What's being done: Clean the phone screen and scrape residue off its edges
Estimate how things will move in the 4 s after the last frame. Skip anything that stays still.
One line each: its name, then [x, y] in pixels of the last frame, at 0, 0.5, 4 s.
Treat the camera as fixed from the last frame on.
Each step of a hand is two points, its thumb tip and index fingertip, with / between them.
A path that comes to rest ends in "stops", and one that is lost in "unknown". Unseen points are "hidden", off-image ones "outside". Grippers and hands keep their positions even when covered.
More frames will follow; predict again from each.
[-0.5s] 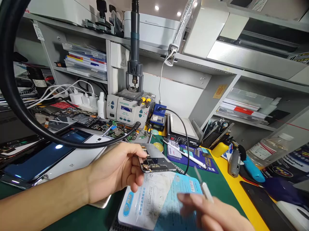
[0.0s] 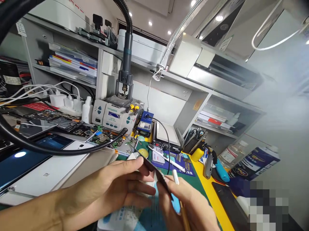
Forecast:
detached phone screen panel: [154, 171] [140, 170] [150, 177]
gold-handled craft knife: hidden [182, 201] [205, 188]
left hand: [141, 157]/[150, 173] [141, 159]/[138, 165] [140, 159]/[141, 169]

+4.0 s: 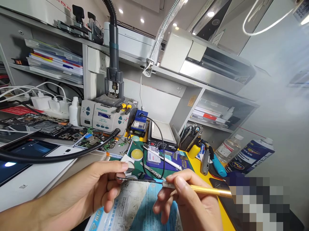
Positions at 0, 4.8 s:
detached phone screen panel: [141, 180] [144, 189]
gold-handled craft knife: [199, 189] [175, 173]
right hand: [178, 178]/[167, 185] [162, 189]/[157, 167]

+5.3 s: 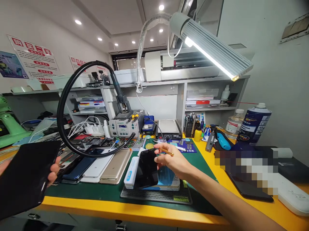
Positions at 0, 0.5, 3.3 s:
detached phone screen panel: [146, 169] [146, 169] [150, 145]
gold-handled craft knife: [165, 151] [164, 155] [175, 144]
right hand: [156, 160]/[154, 148] [156, 162]/[154, 151] [161, 140]/[162, 136]

